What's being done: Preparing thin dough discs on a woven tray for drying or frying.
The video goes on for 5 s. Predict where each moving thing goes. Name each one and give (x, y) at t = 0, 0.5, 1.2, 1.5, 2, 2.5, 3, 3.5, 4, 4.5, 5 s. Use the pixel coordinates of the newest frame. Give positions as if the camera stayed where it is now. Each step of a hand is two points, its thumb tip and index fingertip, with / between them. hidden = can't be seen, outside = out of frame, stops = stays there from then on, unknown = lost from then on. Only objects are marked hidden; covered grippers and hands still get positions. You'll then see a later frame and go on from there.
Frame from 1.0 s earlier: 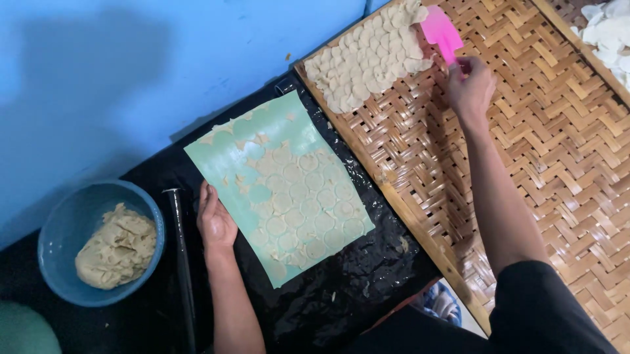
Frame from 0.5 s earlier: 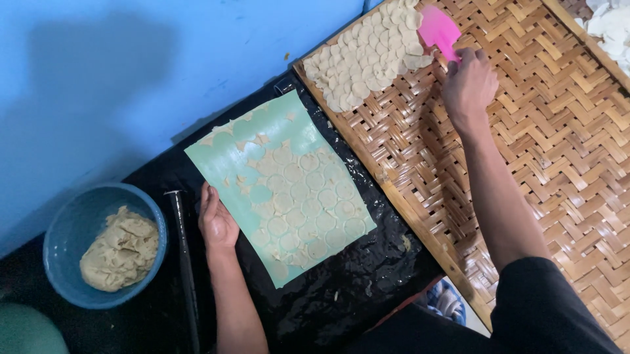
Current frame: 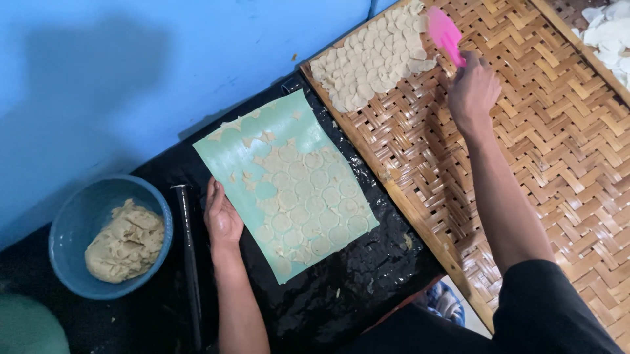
pink plastic spatula: (445, 34) (447, 29) (458, 28) (345, 131) (327, 147) (331, 139) (330, 151) (327, 160) (326, 137) (332, 132) (338, 145)
left hand: (217, 183)/(222, 166) (217, 183)/(222, 166) (214, 180)/(220, 162) (215, 169)/(220, 154) stops
right hand: (462, 72)/(463, 55) (462, 66)/(464, 54) (466, 75)/(470, 54) (377, 167)/(373, 147) (358, 179)/(353, 160) (364, 171)/(356, 153) (366, 180)/(355, 163) (366, 187)/(356, 170) (361, 170)/(353, 151) (360, 168)/(357, 148) (370, 177)/(366, 160)

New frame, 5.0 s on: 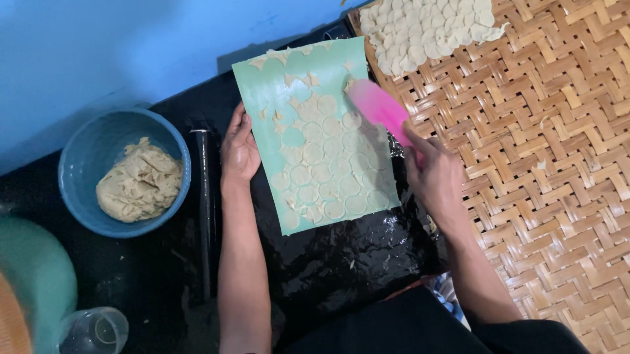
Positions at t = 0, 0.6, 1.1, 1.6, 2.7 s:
pink plastic spatula: (381, 109) (354, 121) (349, 123) (374, 114) (443, 74)
thin dough disc: (327, 104) (327, 104) (327, 104) (327, 104) (427, 45)
right hand: (411, 150)/(410, 130) (391, 160)/(387, 140) (393, 160)/(378, 137) (405, 149)/(402, 132) (457, 122)/(459, 106)

